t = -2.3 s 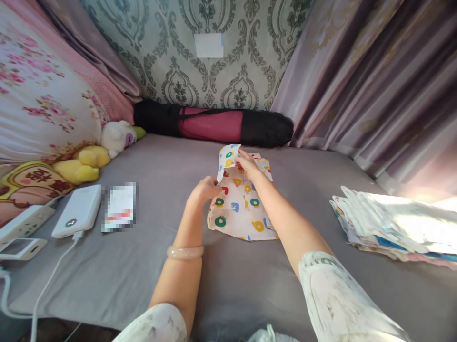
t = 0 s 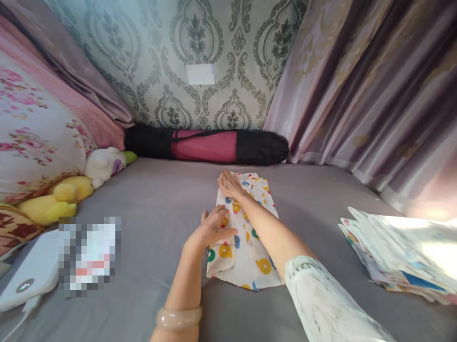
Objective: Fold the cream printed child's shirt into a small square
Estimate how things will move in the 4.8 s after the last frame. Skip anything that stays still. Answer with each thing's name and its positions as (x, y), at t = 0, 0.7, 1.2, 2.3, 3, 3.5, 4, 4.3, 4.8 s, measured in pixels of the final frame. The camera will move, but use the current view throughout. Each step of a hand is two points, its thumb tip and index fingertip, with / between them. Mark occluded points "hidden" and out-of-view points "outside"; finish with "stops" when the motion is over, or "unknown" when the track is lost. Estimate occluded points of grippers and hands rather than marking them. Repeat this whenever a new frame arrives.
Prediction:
left hand: (236, 232)/(232, 216) (234, 238)/(231, 216) (237, 239)/(235, 216) (233, 229)/(235, 218) (235, 229)/(234, 220) (238, 234)/(236, 223) (244, 257)/(238, 232) (246, 262)/(238, 235) (254, 281)/(248, 247)
right hand: (219, 180)/(221, 175) (235, 180)/(241, 174) (238, 180)/(243, 175) (236, 190)/(238, 182) (255, 192)/(254, 184) (262, 233)/(265, 217) (259, 251)/(261, 227) (258, 256)/(258, 231) (259, 258)/(251, 234)

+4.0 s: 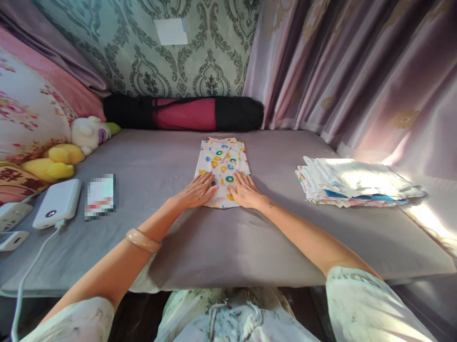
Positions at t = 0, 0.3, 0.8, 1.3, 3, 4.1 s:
cream printed child's shirt: (222, 173) (222, 173) (223, 172) (222, 172) (224, 168) (223, 163)
left hand: (216, 189)/(215, 177) (218, 192)/(215, 179) (222, 200)/(222, 185) (219, 204)/(221, 206) (194, 190)/(199, 190) (202, 174)/(199, 167)
right hand: (229, 186)/(233, 173) (227, 188)/(231, 175) (227, 188)/(224, 177) (228, 209)/(228, 203) (254, 189)/(247, 191) (251, 179)/(252, 181)

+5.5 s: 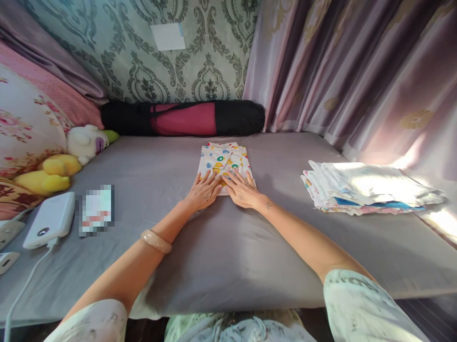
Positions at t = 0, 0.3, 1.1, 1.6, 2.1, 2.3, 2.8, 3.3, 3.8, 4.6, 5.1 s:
cream printed child's shirt: (225, 169) (225, 169) (225, 170) (225, 169) (225, 168) (224, 169) (224, 169) (225, 166) (225, 171) (226, 180) (224, 176)
left hand: (220, 187)/(222, 178) (222, 190)/(221, 178) (213, 186)/(212, 176) (220, 198)/(225, 186) (213, 205)/(222, 195) (210, 200)/(217, 192) (207, 194)/(211, 191) (210, 186)/(208, 183) (193, 195)/(209, 189) (202, 178)/(199, 179) (198, 165)/(200, 167)
right hand: (227, 188)/(222, 177) (227, 189)/(223, 178) (237, 184)/(236, 173) (229, 197)/(223, 185) (232, 204)/(223, 193) (236, 201)/(227, 190) (240, 195)/(236, 182) (252, 185)/(239, 177) (260, 191)/(239, 184) (248, 176)/(250, 179) (244, 165)/(246, 167)

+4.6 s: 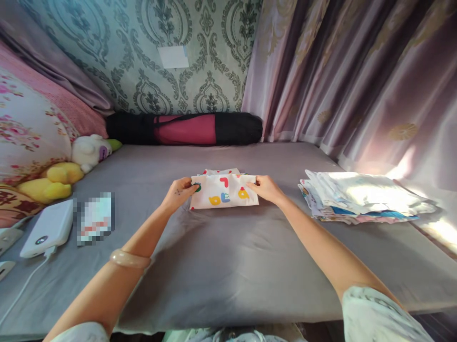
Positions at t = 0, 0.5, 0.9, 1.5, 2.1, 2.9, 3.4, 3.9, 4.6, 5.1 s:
left hand: (201, 186)/(199, 188) (198, 174)/(199, 175) (200, 178)/(199, 175) (201, 173)/(198, 173) (219, 185)/(216, 176) (219, 179)/(218, 172) (214, 177)/(206, 172) (210, 182)/(204, 175) (201, 183)/(202, 177) (194, 182)/(200, 174)
right hand: (246, 184)/(248, 188) (243, 174)/(245, 176) (244, 174)/(247, 171) (244, 173)/(247, 172) (223, 185)/(220, 174) (223, 179)/(222, 171) (233, 175)/(237, 169) unknown

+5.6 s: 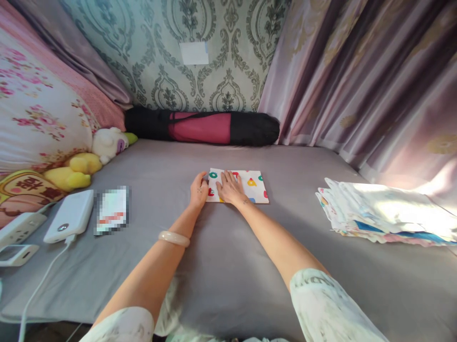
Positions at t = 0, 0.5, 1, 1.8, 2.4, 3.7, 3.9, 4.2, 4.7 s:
cream printed child's shirt: (237, 186) (236, 186) (237, 186) (236, 185) (236, 187) (235, 188) (236, 188) (238, 185) (243, 154)
left hand: (203, 180)/(208, 172) (200, 174)/(205, 171) (202, 173)/(207, 172) (232, 182)/(231, 174) (228, 180)/(224, 172) (222, 175)/(223, 172) (221, 175)/(221, 172) (223, 170)/(220, 166) (221, 151)/(227, 148)
right hand: (218, 181)/(223, 172) (209, 178)/(212, 168) (211, 175)/(212, 168) (237, 181)/(235, 173) (247, 178)/(250, 171) (250, 178)/(248, 173) (252, 178)/(248, 173) (255, 173)/(252, 169) (269, 157)/(257, 153)

